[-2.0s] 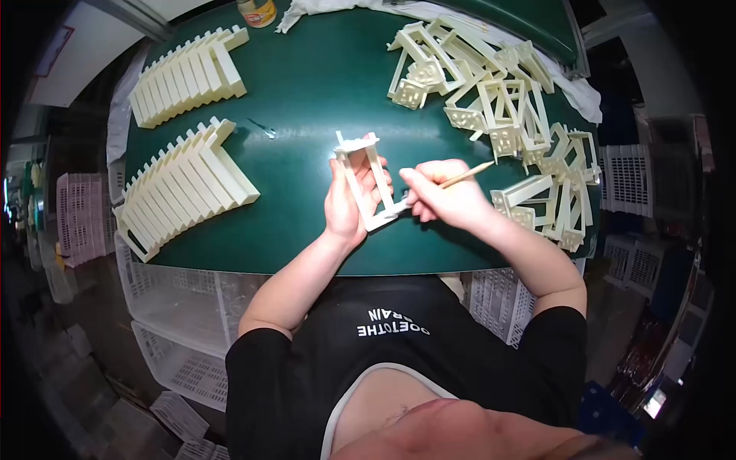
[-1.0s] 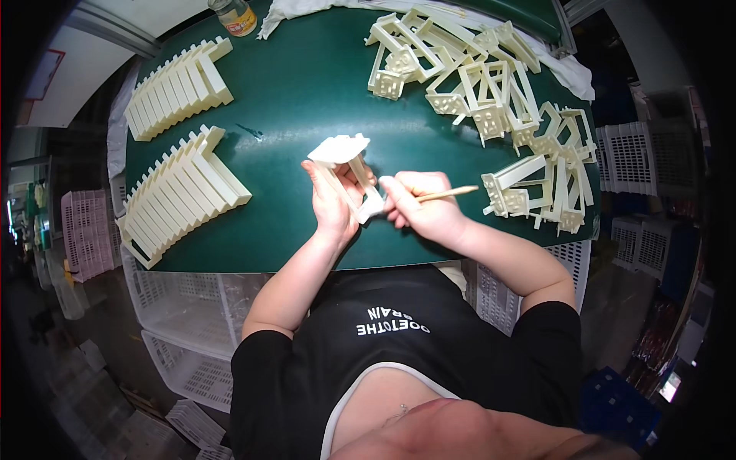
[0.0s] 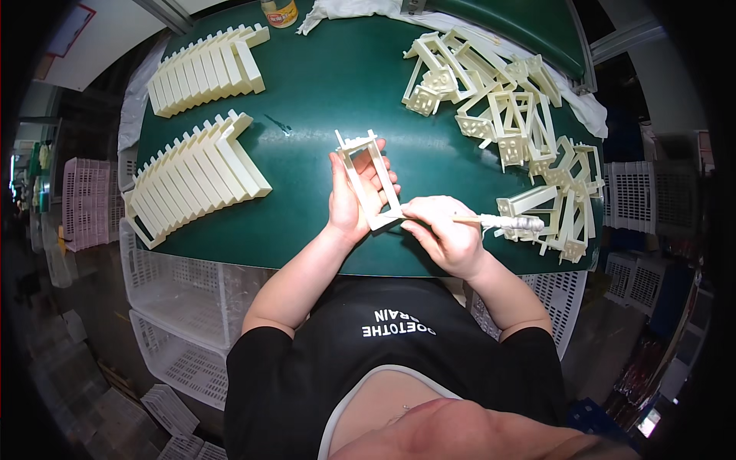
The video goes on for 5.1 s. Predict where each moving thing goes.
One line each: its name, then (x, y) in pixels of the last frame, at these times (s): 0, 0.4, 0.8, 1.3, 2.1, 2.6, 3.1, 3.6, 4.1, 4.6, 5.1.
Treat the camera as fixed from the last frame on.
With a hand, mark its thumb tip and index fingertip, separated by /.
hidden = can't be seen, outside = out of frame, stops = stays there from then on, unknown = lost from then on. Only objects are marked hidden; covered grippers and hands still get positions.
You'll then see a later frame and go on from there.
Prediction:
wooden stick with white cloth-wrapped tip: (471, 220) (432, 240) (431, 242) (440, 248) (436, 238) (444, 208) (447, 199) (405, 226) (431, 205) (443, 206) (482, 194)
cream plastic frame bracket: (370, 182) (363, 181) (361, 183) (362, 186) (359, 183) (366, 184) (369, 182) (366, 184) (389, 189) (396, 191) (388, 199)
left hand: (326, 153)/(383, 143) (318, 161)/(373, 144) (313, 166)/(366, 146) (312, 172)/(361, 149) (311, 168)/(359, 144) (322, 164)/(371, 145) (331, 154)/(383, 144) (334, 154)/(385, 147) (359, 157)/(398, 157) (408, 192)/(398, 165) (402, 205)/(390, 165)
right hand: (411, 222)/(411, 210) (392, 229)/(388, 224) (390, 226)/(389, 226) (395, 232)/(394, 232) (390, 223)/(393, 225) (395, 219)/(402, 218) (464, 203)/(442, 184) (394, 224)/(405, 228) (412, 189)/(414, 195) (440, 217)/(438, 209) (483, 185)/(476, 185)

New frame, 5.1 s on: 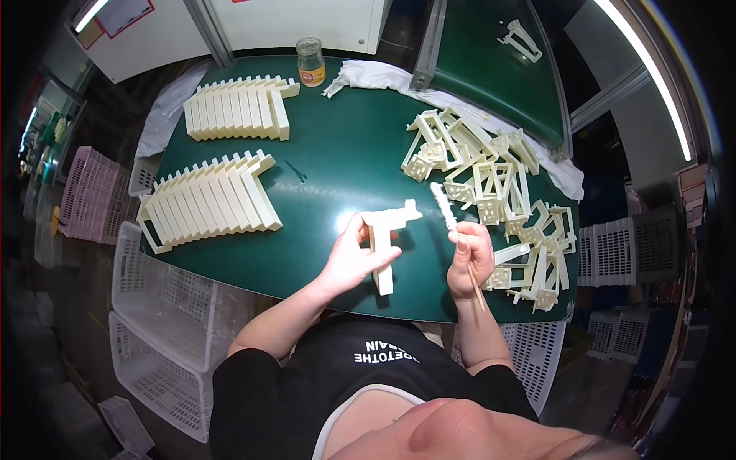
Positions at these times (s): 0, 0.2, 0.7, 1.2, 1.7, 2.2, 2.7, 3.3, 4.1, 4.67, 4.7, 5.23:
wooden stick with white cloth-wrapped tip: (460, 244) (440, 262) (438, 270) (424, 273) (423, 276) (422, 274) (323, 224) (176, 190) (403, 241) (423, 271) (419, 274) (410, 280)
cream plastic frame bracket: (382, 246) (362, 238) (122, 237) (154, 222) (141, 226) (146, 218) (150, 230) (155, 225) (339, 243) (375, 259) (376, 261) (369, 265)
left hand: (393, 252)/(386, 219) (366, 255)/(381, 237) (113, 230)/(108, 234) (146, 223)/(149, 220) (141, 229)/(132, 227) (150, 212)/(136, 199) (166, 242)/(139, 238) (175, 237)/(151, 233) (318, 247)/(332, 246) (353, 261)/(375, 250) (352, 263)/(374, 251) (347, 265)/(365, 266)
right hand: (461, 236)/(455, 237) (440, 246)/(431, 259) (420, 255)/(421, 266) (408, 259)/(412, 270) (407, 263)/(410, 274) (406, 264)/(408, 273) (320, 213)/(311, 225) (163, 184)/(169, 196) (420, 243)/(403, 243) (424, 263)/(415, 273) (422, 263)/(412, 275) (409, 265)/(404, 278)

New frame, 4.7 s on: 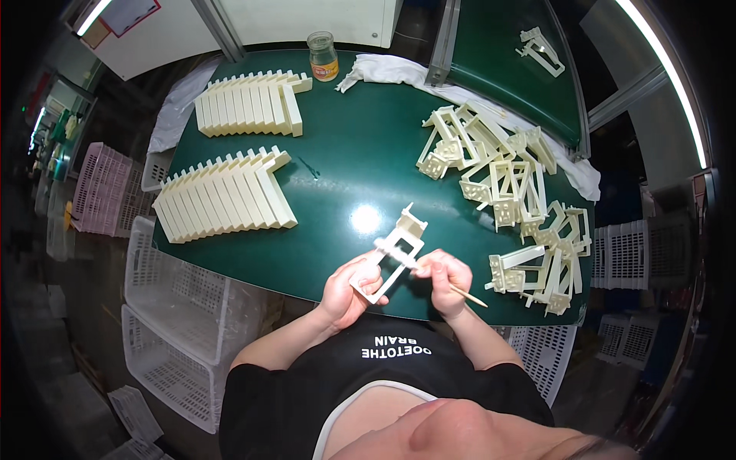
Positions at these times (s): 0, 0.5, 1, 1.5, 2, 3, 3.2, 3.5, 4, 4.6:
wooden stick with white cloth-wrapped tip: (431, 274) (421, 280) (409, 295) (420, 281) (477, 238) (558, 80) (501, 134) (449, 244) (428, 255) (418, 264)
cream plastic frame bracket: (388, 259) (381, 262) (383, 269) (378, 268) (123, 212) (159, 219) stops
cream plastic frame bracket: (539, 55) (539, 55) (539, 55) (539, 55) (539, 55) (530, 67) (465, 89) (396, 231) (376, 249) (376, 253)
left hand: (364, 261)/(386, 249) (359, 263)/(377, 263) (358, 266)/(379, 255) (353, 264)/(376, 252) (127, 236)/(120, 224) (336, 229)/(347, 216) (392, 218)/(393, 182) (371, 219)/(398, 208) (370, 236)/(400, 241) (368, 239)/(403, 240)
right hand: (434, 263)/(424, 274) (421, 264)/(416, 277) (410, 287)/(402, 297) (419, 275)/(415, 279) (496, 224)/(483, 241) (546, 74)/(550, 80) (484, 129)/(488, 137) (433, 243)/(431, 240) (412, 235)/(408, 248) (406, 244)/(402, 266)

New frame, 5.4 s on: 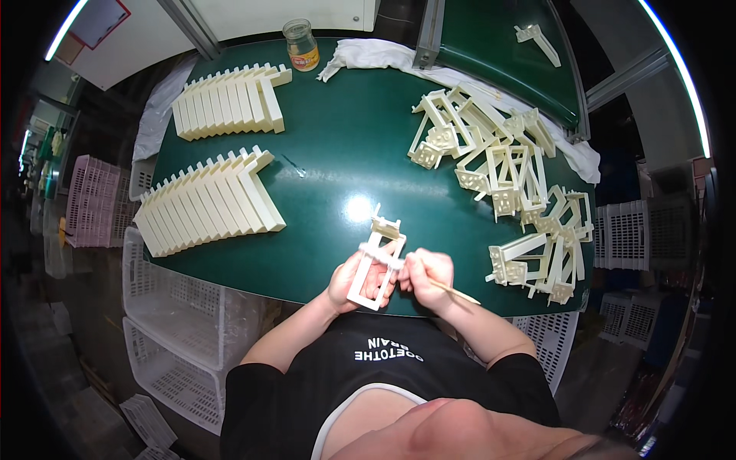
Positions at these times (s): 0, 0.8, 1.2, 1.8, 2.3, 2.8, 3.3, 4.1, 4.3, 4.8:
wooden stick with white cloth-wrapped tip: (419, 275) (444, 261) (451, 265) (419, 282) (441, 263) (439, 298) (446, 277) (432, 260) (426, 253) (464, 214)
cream plastic frame bracket: (377, 262) (378, 252) (380, 258) (389, 260) (386, 271) (372, 250) (359, 256) (367, 247) stops
left hand: (362, 241)/(402, 249) (359, 235)/(394, 229) (360, 240)/(395, 232) (398, 268)/(384, 235) (398, 273)/(394, 245) (382, 253)/(373, 231) (370, 257)/(376, 251) (353, 227)/(386, 231) (353, 231)/(387, 236) (354, 232)/(388, 237)
right hand: (409, 256)/(405, 276) (438, 242)/(430, 259) (454, 245)/(439, 266) (407, 281)/(414, 278) (433, 255)/(437, 259) (442, 293)/(434, 295) (446, 260)/(441, 274) (422, 245)/(419, 260) (410, 233)/(409, 252) (468, 201)/(456, 205)

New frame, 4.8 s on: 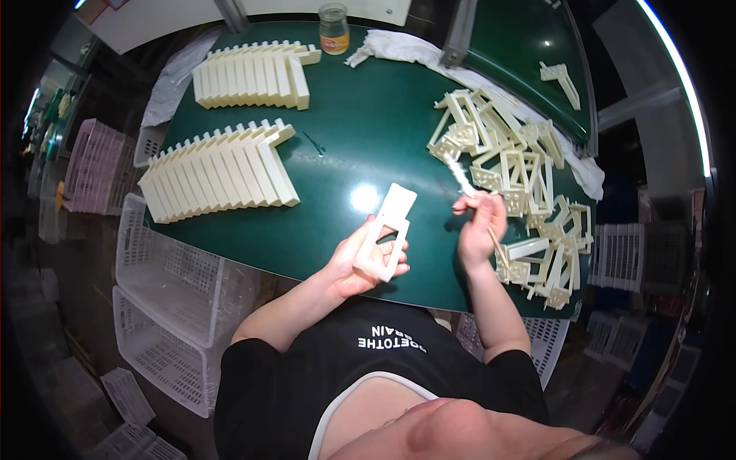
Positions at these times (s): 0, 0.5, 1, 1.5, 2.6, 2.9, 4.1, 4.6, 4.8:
wooden stick with white cloth-wrapped tip: (480, 212) (589, 98) (580, 92) (447, 221) (434, 290) (428, 273) (430, 279) (447, 274) (442, 287)
cream plastic frame bracket: (385, 236) (174, 83) (203, 87) stops
cream plastic frame bracket: (562, 83) (564, 86) (559, 83) (427, 248) (408, 239) (400, 235) stops
left hand: (371, 217)/(404, 226) (164, 74)/(155, 76) (206, 78)/(193, 74) (402, 221)/(434, 206) (383, 215)/(418, 218) (385, 212)/(418, 215) (368, 215)/(405, 207) (362, 222)/(400, 213) (361, 224)/(403, 224)
right hand: (485, 200)/(473, 202) (571, 94)/(582, 85) (565, 92)/(573, 84) (427, 222)/(433, 220) (410, 269)/(415, 282) (405, 247)/(408, 258) (399, 259)/(400, 277) (420, 255)/(423, 279) (410, 265)/(417, 281)

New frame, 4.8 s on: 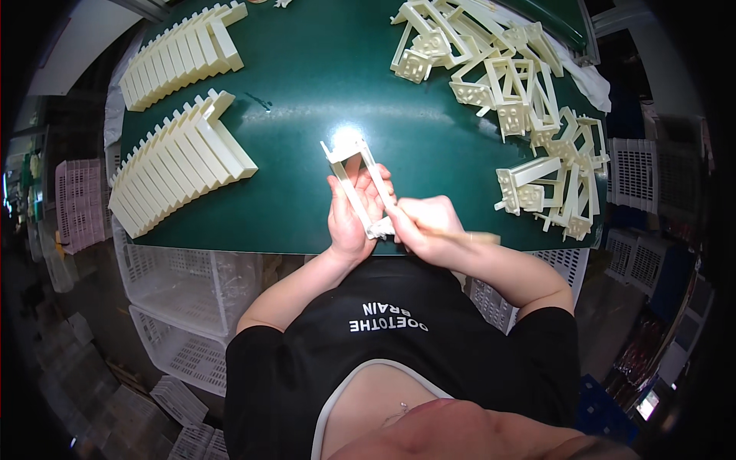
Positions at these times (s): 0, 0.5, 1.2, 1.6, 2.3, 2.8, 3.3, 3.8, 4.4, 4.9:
wooden stick with white cloth-wrapped tip: (435, 232) (424, 257) (429, 234) (446, 192) (441, 203) (436, 213) (446, 207) (506, 161) (440, 247) (439, 254)
left hand: (324, 176)/(376, 163) (326, 178)/(375, 164) (330, 178)/(373, 158) (323, 180)/(377, 167) (316, 180)/(372, 168) (314, 182)/(371, 169) (315, 183)/(369, 166) (322, 169)/(359, 142) (318, 176)/(368, 159) (316, 181)/(372, 167)
right hand: (390, 213)/(404, 229) (391, 232)/(404, 241) (387, 213)/(399, 230) (420, 172)/(425, 207) (416, 181)/(418, 214) (408, 189)/(411, 222) (421, 182)/(421, 213) (514, 158)/(488, 151) (394, 239)/(392, 236) (396, 238)/(396, 238)

